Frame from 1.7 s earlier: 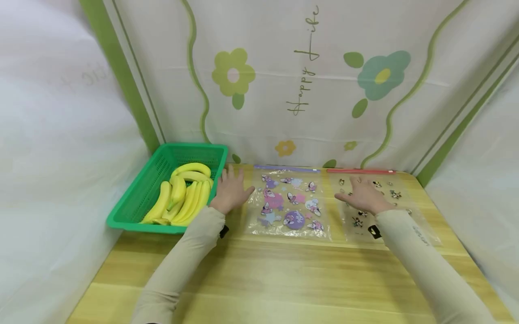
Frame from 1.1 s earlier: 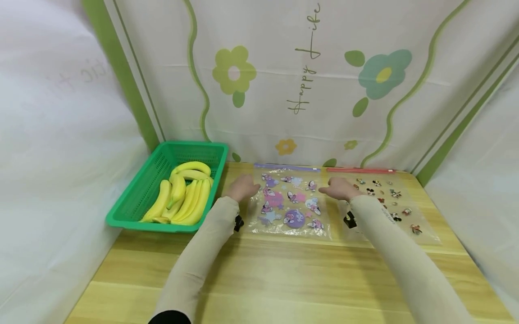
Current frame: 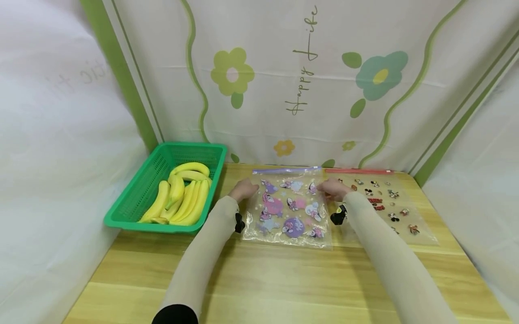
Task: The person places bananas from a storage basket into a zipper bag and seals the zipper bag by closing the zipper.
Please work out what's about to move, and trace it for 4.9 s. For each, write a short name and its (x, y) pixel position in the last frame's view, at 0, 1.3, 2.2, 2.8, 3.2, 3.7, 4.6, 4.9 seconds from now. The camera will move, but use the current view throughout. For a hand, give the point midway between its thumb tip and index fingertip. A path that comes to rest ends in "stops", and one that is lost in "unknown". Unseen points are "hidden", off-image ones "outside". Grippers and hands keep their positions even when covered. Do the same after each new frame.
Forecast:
clear cartoon-print bag with purple zipper: (288, 206) (306, 202) (311, 201) (315, 201) (317, 197) (310, 205) stops
left hand: (255, 187) (256, 167) (268, 185) (281, 203) (284, 200) (288, 202) (290, 204) (290, 199)
right hand: (319, 192) (320, 173) (322, 161) (319, 158) (318, 153) (294, 171) (292, 175) (293, 178)

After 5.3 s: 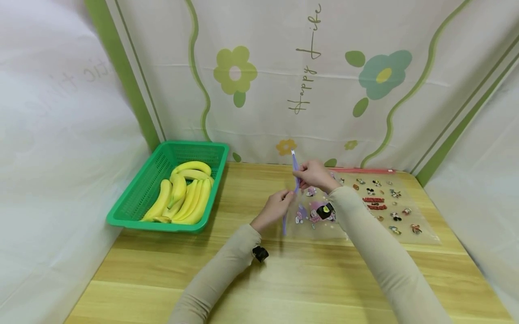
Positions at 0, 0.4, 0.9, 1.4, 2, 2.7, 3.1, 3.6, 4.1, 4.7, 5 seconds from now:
left hand: (293, 198) (294, 196) (291, 197) (292, 200) (284, 195) (282, 193) (278, 193) (271, 191) (270, 193) (274, 190) (278, 185)
right hand: (296, 177) (297, 177) (298, 177) (299, 176) (307, 181) (311, 179) (312, 180) (319, 181) (323, 180) (318, 180) (315, 180)

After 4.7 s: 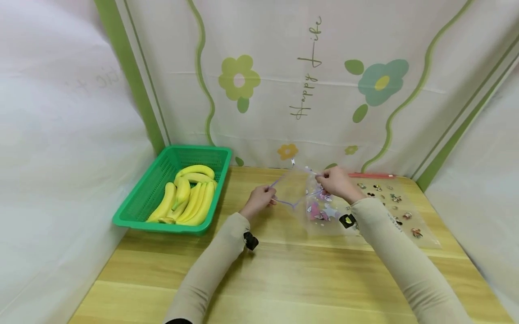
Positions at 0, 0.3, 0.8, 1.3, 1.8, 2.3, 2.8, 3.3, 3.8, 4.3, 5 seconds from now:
left hand: (275, 193) (280, 188) (268, 171) (232, 155) (210, 162) (198, 170) (186, 177) (177, 181) (179, 186) (183, 186) (189, 181)

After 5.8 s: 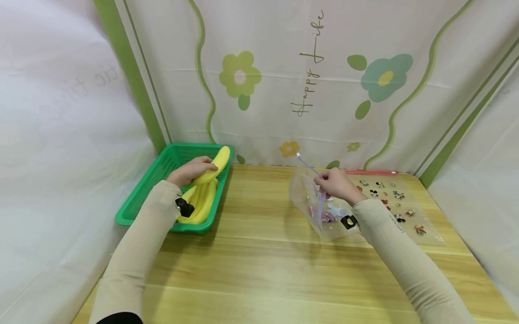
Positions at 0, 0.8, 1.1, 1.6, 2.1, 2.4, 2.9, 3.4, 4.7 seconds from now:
single yellow banana: (212, 170) (261, 180) (273, 187) (271, 196) (286, 203) (294, 204) (301, 211) (312, 210) (311, 201)
left hand: (215, 167) (260, 184) (272, 191) (270, 202) (283, 207) (290, 210) (299, 219) (310, 217) (303, 198)
right hand: (318, 186) (315, 184) (313, 184) (313, 182) (309, 182) (309, 180) (310, 180) (311, 177) (318, 170)

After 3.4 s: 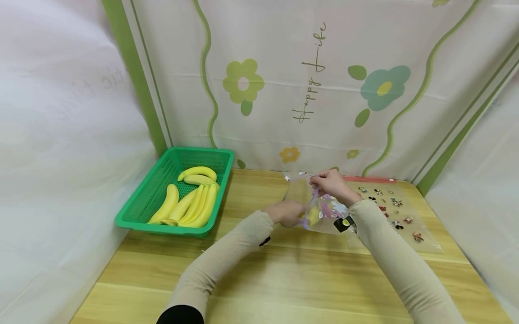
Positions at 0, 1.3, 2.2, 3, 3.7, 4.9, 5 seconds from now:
left hand: (310, 222) (304, 203) (236, 173) (203, 179) (205, 187) (203, 181) (201, 180)

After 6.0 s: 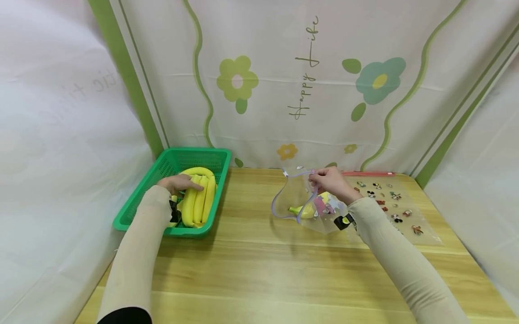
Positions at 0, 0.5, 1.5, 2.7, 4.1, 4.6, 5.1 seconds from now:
bunch of yellow bananas: (199, 200) (199, 187) (220, 167) (262, 181) (271, 187) (277, 193) (284, 191)
left hand: (195, 185) (197, 172) (211, 152) (250, 168) (262, 177) (267, 182) (274, 186)
right hand: (310, 179) (311, 179) (310, 177) (310, 175) (307, 173) stops

